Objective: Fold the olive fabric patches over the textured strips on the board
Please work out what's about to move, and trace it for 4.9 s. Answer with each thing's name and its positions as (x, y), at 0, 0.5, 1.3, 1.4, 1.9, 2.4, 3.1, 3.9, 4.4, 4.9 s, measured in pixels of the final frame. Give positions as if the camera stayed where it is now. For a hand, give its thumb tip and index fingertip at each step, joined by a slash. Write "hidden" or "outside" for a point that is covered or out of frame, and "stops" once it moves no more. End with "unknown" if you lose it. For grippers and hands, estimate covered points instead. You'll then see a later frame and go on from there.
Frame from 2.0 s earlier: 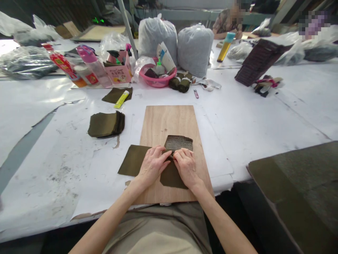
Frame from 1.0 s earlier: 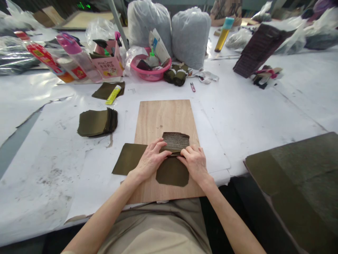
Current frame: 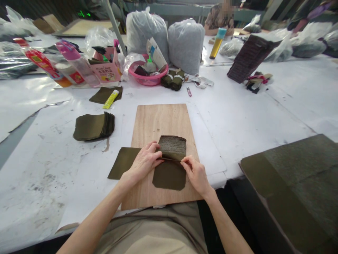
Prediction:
olive fabric patch: (170, 174) (170, 174) (169, 177) (169, 177) (169, 176) (169, 178) (168, 182) (164, 183) stops
left hand: (163, 159)/(160, 160) (163, 159)/(163, 158) (164, 160)/(161, 164) (164, 160)/(160, 164) (162, 177)/(160, 173) (161, 175)/(157, 179) (155, 173)/(153, 168) (159, 163)/(158, 164) (160, 161)/(162, 161) (158, 162)/(161, 162)
right hand: (183, 162)/(183, 164) (184, 159)/(181, 161) (183, 168)/(185, 172) (182, 168)/(185, 172) (181, 167)/(184, 171) (180, 171)/(180, 172) (181, 179)/(185, 185) (170, 165)/(170, 164) (169, 165)/(170, 166) (170, 167)/(167, 165)

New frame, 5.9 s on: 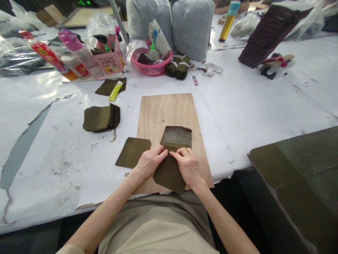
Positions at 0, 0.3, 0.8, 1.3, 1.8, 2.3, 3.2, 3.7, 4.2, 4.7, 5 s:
olive fabric patch: (170, 173) (170, 173) (169, 174) (169, 172) (172, 173) (172, 173) (174, 174) (176, 174) (177, 175) stops
left hand: (163, 155)/(166, 153) (163, 155)/(166, 152) (163, 156)/(166, 152) (160, 155)/(164, 149) (164, 159)/(169, 152) (164, 159)/(170, 152) (169, 161)/(177, 154) (172, 162)/(180, 155) (175, 163)/(183, 156) (176, 164)/(185, 158) (176, 164)/(186, 158)
right hand: (176, 158)/(169, 152) (175, 158)/(169, 152) (175, 158)/(169, 152) (175, 158)/(170, 153) (178, 157)/(174, 155) (180, 160)/(176, 156) (185, 161)/(180, 156) (189, 162)/(184, 158) (191, 163)/(186, 159) (193, 163)/(189, 160) (193, 163)/(190, 162)

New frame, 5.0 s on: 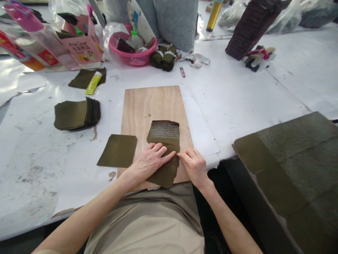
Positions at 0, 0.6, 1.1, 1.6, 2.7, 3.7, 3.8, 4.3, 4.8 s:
olive fabric patch: (166, 170) (166, 172) (165, 168) (163, 165) (162, 169) (129, 153) (121, 148) stops
left hand: (164, 159)/(174, 152) (166, 160)/(177, 154) (160, 158)/(167, 151) (150, 154)/(154, 149) (160, 154)/(162, 149) (114, 146)/(120, 141) (106, 145)/(109, 138) (102, 146)/(104, 139) (103, 150)/(104, 144)
right hand: (181, 157)/(178, 155) (185, 161)/(180, 155) (186, 162)/(178, 154) (186, 157)/(181, 154) (173, 155)/(175, 158) (176, 149)/(179, 149) (176, 149)/(179, 149) (173, 151)/(177, 150) (178, 150)/(179, 150)

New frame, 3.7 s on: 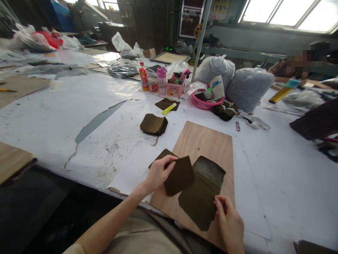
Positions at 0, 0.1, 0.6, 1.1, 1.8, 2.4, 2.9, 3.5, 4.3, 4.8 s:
olive fabric patch: (179, 176) (172, 166) (168, 165) (167, 165) (164, 165) stops
olive fabric patch: (199, 204) (199, 204) (197, 203) (198, 202) (200, 196) (200, 196) (200, 196) (200, 204) (201, 201) (204, 205)
left hand: (174, 163)/(177, 162) (165, 157)/(168, 153) (159, 156)/(162, 151) (158, 159)/(159, 155) (209, 241)/(215, 232) (208, 243)/(203, 243) (191, 226)/(186, 230) (191, 197)/(192, 199) (191, 194)/(191, 196) (195, 193)/(195, 178)
right hand: (218, 199)/(216, 200) (217, 199)/(216, 200) (215, 200)/(214, 199) (225, 203)/(222, 203) (225, 227)/(217, 234) (216, 252)/(214, 243) (193, 242)/(191, 230) (216, 199)/(215, 193) (213, 195)/(213, 192) (213, 199)/(210, 204)

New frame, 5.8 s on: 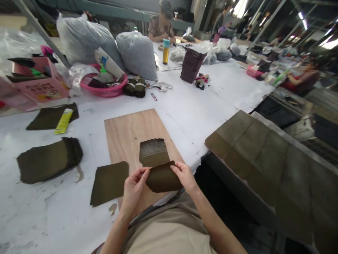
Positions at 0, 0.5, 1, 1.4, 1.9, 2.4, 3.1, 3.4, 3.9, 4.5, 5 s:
olive fabric patch: (163, 178) (183, 145) (190, 123) stops
fanned stack of olive patches with textured strips: (154, 153) (154, 153) (154, 153) (154, 153) (155, 159) (156, 171) stops
left hand: (150, 171)/(151, 170) (153, 176)/(152, 176) (155, 177)/(155, 178) (155, 176)/(155, 178) (156, 184)/(157, 187) (156, 197)/(156, 199) (149, 177)/(149, 174) (147, 175)/(149, 173) (149, 171)/(149, 173) (148, 170)/(148, 172) (148, 171)/(147, 170)
right hand: (172, 165)/(171, 170) (192, 139)/(190, 141) (201, 123)/(203, 120) (171, 156)/(167, 153) (164, 171)/(161, 171) (165, 183)/(163, 182) (159, 170)/(159, 170) (159, 169)/(158, 170) (160, 171)/(159, 169) (158, 169)/(157, 167) (157, 169)/(154, 168)

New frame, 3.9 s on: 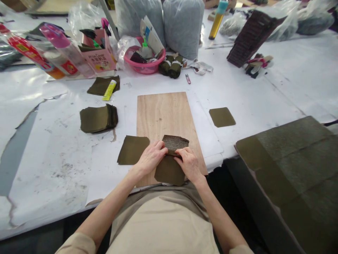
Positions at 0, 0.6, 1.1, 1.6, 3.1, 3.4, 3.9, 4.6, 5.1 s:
fanned stack of olive patches with textured strips: (172, 158) (174, 158) (172, 156) (174, 155) (177, 155) stops
right hand: (176, 157)/(175, 155) (174, 155)/(174, 153) (173, 154)/(170, 153) (174, 154)/(170, 153) (172, 155)/(167, 152) stops

